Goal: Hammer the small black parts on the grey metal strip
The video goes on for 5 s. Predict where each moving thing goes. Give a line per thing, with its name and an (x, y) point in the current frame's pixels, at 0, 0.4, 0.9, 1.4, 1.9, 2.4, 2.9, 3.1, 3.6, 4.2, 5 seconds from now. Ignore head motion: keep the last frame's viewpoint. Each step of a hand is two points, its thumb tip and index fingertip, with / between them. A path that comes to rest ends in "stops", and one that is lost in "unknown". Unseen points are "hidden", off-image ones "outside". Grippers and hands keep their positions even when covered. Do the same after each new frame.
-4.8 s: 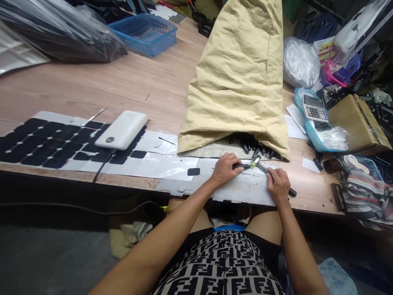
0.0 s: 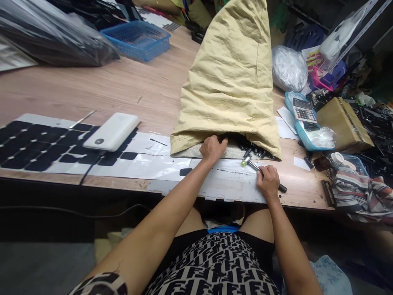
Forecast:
small hammer with yellow-green tip and black handle: (263, 174) (264, 173) (263, 174) (250, 172) (257, 171) (258, 172) (260, 173) (259, 173) (258, 173) (259, 173) (251, 167)
small black part: (221, 141) (223, 151) (230, 159) (227, 158) (231, 158) (229, 159) (224, 213) hidden hidden hidden hidden
small black part: hidden hidden hidden hidden hidden hidden hidden hidden (237, 144) (231, 155) (230, 154)
left hand: (228, 139)/(223, 143) (227, 154)/(224, 153) (232, 161)/(231, 158) (232, 160)/(231, 157) (232, 160)/(232, 157) (228, 158)/(229, 158) (223, 215)/(225, 215) (223, 223)/(227, 216) (241, 144)/(237, 147) (231, 158)/(230, 154) (233, 157)/(232, 154)
right hand: (260, 171)/(259, 168) (260, 172)/(259, 168) (261, 170)/(259, 168) (250, 171)/(244, 165) (255, 168)/(250, 162) (256, 170)/(253, 165) (256, 170)/(254, 167) (256, 170)/(254, 167) (255, 171)/(254, 167) (255, 170)/(254, 166) (250, 165)/(246, 159)

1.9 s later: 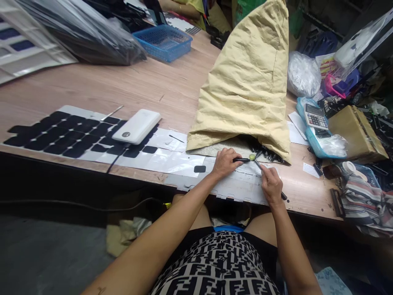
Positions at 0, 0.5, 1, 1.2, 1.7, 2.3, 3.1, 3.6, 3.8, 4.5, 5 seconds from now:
small black part: (241, 160) (239, 160) (231, 214) hidden hidden hidden hidden hidden hidden hidden hidden
small black part: hidden hidden hidden hidden (247, 147) (240, 157) (240, 156) (240, 156) (240, 153) (234, 219) hidden
left hand: (241, 161)/(241, 159) (239, 160)/(238, 160) (230, 215)/(232, 215) (230, 223)/(233, 217) (251, 147)/(247, 149) (241, 160)/(240, 156) (242, 159)/(242, 156) (241, 158)/(241, 156) (239, 153)/(238, 156) (235, 217)/(236, 219) (246, 200)/(239, 206)

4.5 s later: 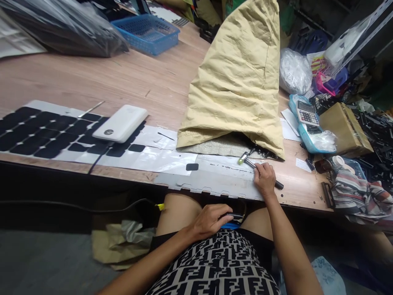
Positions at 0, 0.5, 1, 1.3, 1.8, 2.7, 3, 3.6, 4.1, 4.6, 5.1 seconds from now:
small black part: hidden hidden (249, 150) (236, 155) (235, 153) (237, 153) (236, 153) (233, 208) hidden hidden hidden
left hand: (230, 213)/(231, 215) (240, 196)/(234, 202) (249, 154)/(246, 152) (233, 158)/(232, 155) (237, 156)/(238, 152) (237, 155)/(237, 153) (236, 154)/(237, 154) (231, 208)/(231, 207) (236, 156)/(237, 156) unknown

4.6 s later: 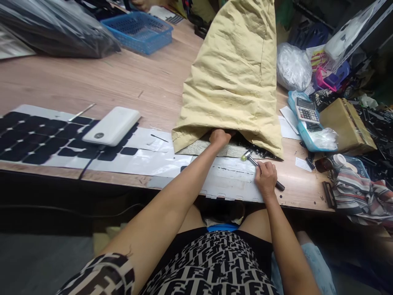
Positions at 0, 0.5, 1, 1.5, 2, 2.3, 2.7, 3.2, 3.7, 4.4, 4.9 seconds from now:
small hammer with yellow-green tip and black handle: (263, 170) (263, 170) (263, 169) (257, 168) (250, 167) (255, 168) (264, 172) (265, 173) (263, 173) (251, 166) (256, 167)
right hand: (259, 167)/(258, 163) (259, 167)/(258, 162) (259, 167)/(258, 163) (257, 166)/(253, 162) (247, 166)/(244, 160) (253, 166)/(250, 160) (260, 170)/(259, 165) (260, 170)/(258, 165) (259, 170)/(258, 165) (250, 165)/(246, 159) (255, 164)/(252, 159)

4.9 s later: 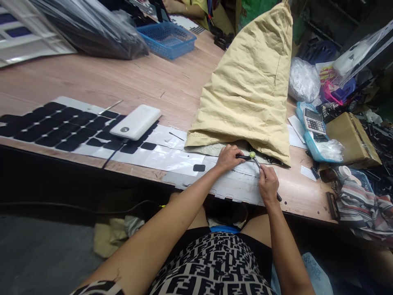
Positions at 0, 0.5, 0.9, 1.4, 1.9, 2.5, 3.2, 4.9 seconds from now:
small black part: (243, 157) (244, 154) (238, 210) hidden hidden hidden hidden hidden
small black part: hidden hidden hidden hidden (247, 147) (242, 155) (239, 155) hidden
left hand: (244, 160)/(243, 157) (241, 151)/(240, 160) (235, 205)/(233, 208) (243, 191)/(242, 196) (248, 149)/(244, 149) (240, 159)/(240, 154) (240, 158)/(240, 155) (227, 215)/(227, 214)

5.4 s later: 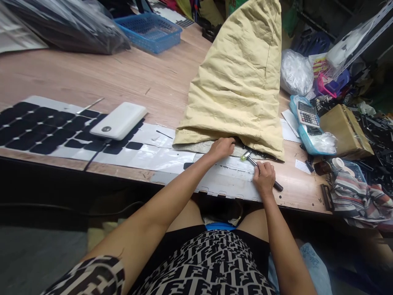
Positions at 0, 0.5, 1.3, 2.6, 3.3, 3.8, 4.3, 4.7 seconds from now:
left hand: (233, 146)/(235, 145) (241, 138)/(237, 139) (232, 157)/(234, 152) (233, 156)/(235, 153) (232, 151)/(230, 158) (226, 214)/(225, 217) (240, 154)/(238, 156) (237, 151)/(235, 149)

